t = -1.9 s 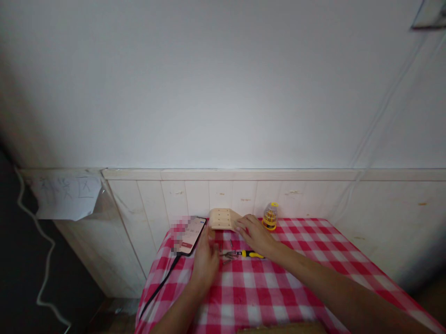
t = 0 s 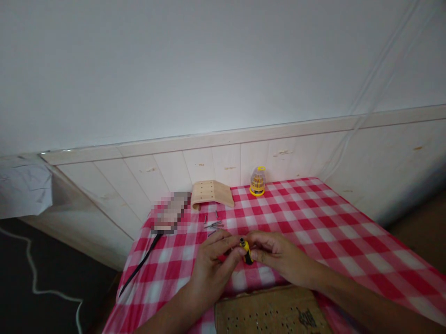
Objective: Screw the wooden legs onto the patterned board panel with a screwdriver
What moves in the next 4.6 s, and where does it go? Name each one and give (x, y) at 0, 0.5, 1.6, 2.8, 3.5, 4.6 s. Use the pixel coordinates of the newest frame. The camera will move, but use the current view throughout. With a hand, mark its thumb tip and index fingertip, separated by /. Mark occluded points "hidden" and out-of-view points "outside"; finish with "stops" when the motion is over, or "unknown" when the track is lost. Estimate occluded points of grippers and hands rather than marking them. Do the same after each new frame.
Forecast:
yellow and black screwdriver handle: (246, 250) (270, 215) (347, 181) hidden (254, 208) (256, 226)
brown cardboard sheet with writing: (272, 314) (290, 321) (321, 227) (311, 226) stops
yellow screwdriver bit holder: (257, 189) (257, 189) (257, 189) hidden (232, 238) (227, 236)
clear plastic cover with yellow ring: (259, 176) (259, 176) (259, 176) hidden (236, 216) (224, 215)
left hand: (242, 246)/(247, 248) (253, 331)/(254, 298) (290, 216)/(285, 219) (236, 245)/(242, 247) (240, 242)/(226, 216) (238, 239)/(223, 220)
right hand: (247, 254)/(246, 258) (271, 215)/(269, 213) (333, 183)/(336, 189) unknown

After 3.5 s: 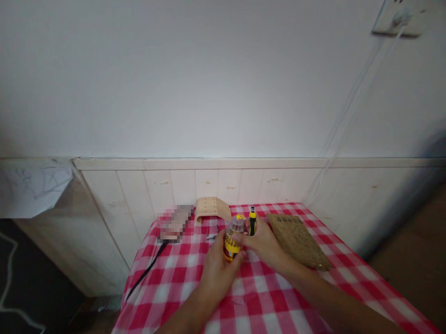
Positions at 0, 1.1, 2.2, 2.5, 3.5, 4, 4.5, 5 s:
yellow and black screwdriver handle: (252, 221) (252, 238) (245, 234) stops
yellow screwdriver bit holder: (231, 249) (227, 247) (261, 287) (253, 275) (235, 256) (233, 256) (240, 262) (244, 263)
clear plastic cover with yellow ring: (237, 228) (227, 227) (263, 261) (257, 251) (234, 234) (234, 232) (244, 241) (251, 245)
left hand: (240, 250)/(228, 229) (238, 248)/(225, 232) (278, 310)/(273, 280) (270, 290)/(259, 261) (255, 265)/(247, 244) (252, 255)/(245, 242) (255, 267)/(248, 250) (260, 277)/(244, 253)
right hand: (233, 230)/(239, 225) (249, 237)/(246, 232) (249, 252)/(259, 250) (245, 246)/(251, 241) (249, 251)/(244, 241) (248, 243)/(246, 239) (250, 244)/(248, 233) (246, 251)/(251, 226)

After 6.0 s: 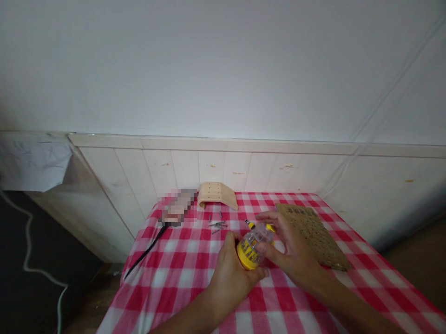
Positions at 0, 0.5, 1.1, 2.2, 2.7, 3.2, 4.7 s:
yellow and black screwdriver handle: (252, 226) (252, 226) (252, 226) (252, 226) (252, 226) (252, 226) (272, 229)
yellow screwdriver bit holder: (248, 253) (247, 253) (252, 256) (251, 258) (251, 255) (247, 256) (249, 266)
clear plastic cover with yellow ring: (262, 237) (259, 234) (261, 234) (270, 243) (290, 227) (271, 210) (267, 214)
left hand: (264, 269)/(244, 244) (262, 267)/(244, 241) (270, 279)/(255, 248) (262, 272)/(251, 250) (265, 274)/(256, 247) (258, 266)/(248, 244) (222, 215)/(217, 213)
right hand: (256, 242)/(258, 222) (251, 246)/(256, 221) (268, 253)/(258, 219) (261, 253)/(257, 241) (288, 243)/(277, 222) (273, 213)/(269, 197) (271, 246)/(260, 234)

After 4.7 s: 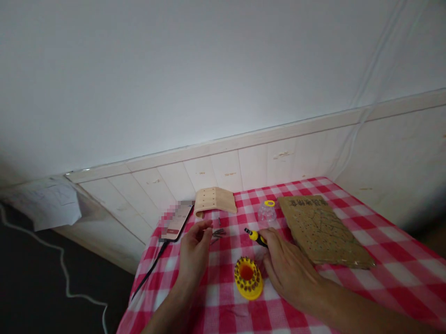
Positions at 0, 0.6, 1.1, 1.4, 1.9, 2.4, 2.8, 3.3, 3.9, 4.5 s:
yellow and black screwdriver handle: (257, 238) (269, 240) (264, 239) (264, 241) (258, 246) (248, 258) stops
small silver screw: hidden hidden hidden hidden hidden (219, 261) (220, 260) (225, 264) (227, 267) (229, 268)
left hand: (213, 224)/(211, 222) (206, 222)/(209, 222) (222, 226)/(223, 228) (220, 228)/(224, 229) (224, 270)/(228, 276) (215, 260)/(220, 265) (217, 261)/(220, 267) (220, 266)/(224, 272) (224, 268)/(228, 273) (224, 269)/(229, 275)
right hand: (272, 250)/(257, 238) (267, 245)/(259, 239) (267, 243)/(257, 226) (268, 243)/(257, 226) (266, 249)/(254, 236) (262, 252)/(256, 252) (260, 250)/(258, 252) (261, 250)/(253, 251) (254, 254)/(246, 255) (243, 256)/(242, 252)

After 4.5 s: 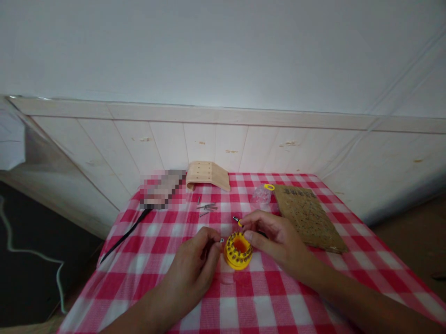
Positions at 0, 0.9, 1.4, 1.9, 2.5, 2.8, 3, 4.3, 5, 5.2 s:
small silver screw: (222, 240) (222, 240) (225, 262) (236, 279) (233, 274) (232, 273) stops
silver screwdriver bit: hidden hidden hidden (249, 277) (242, 277) (244, 275) (243, 276) (240, 269) stops
left hand: (218, 240)/(220, 246) (217, 240)/(221, 246) (216, 266)/(226, 260) (228, 282)/(237, 287) (226, 274)/(234, 275) (227, 272)/(234, 274) (228, 274)/(234, 273) (227, 268)/(235, 268) (226, 270)/(233, 275) (226, 271)/(233, 276)
right hand: (243, 230)/(241, 227) (244, 227)/(244, 234) (258, 295)/(240, 305) (258, 278)/(255, 274) (256, 278)/(253, 274) (255, 276)/(250, 274) (257, 275)/(252, 273) (254, 270)/(246, 271) (250, 275)/(243, 280) (251, 275)/(239, 278)

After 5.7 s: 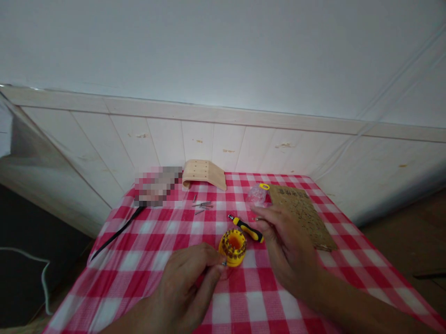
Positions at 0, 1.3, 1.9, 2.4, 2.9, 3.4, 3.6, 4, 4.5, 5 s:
small silver screw: (224, 263) (222, 256) (221, 256) (222, 254) (222, 254) (223, 258) (226, 267) stops
left hand: (217, 264)/(226, 268) (214, 257)/(222, 260) (214, 257)/(223, 261) (215, 256)/(222, 262) (215, 255)/(223, 259) (217, 260)/(225, 265) (222, 266)/(230, 273) (223, 267)/(231, 272) (223, 268)/(231, 275) (221, 268)/(229, 278)
right hand: (262, 224)/(249, 215) (238, 225)/(232, 228) (239, 221)/(233, 226) (233, 233)/(226, 231) (240, 222)/(234, 221) (256, 263)/(229, 259) (250, 273)/(227, 267) (249, 269)/(235, 264) (246, 271)/(229, 265) (244, 272)/(233, 272)

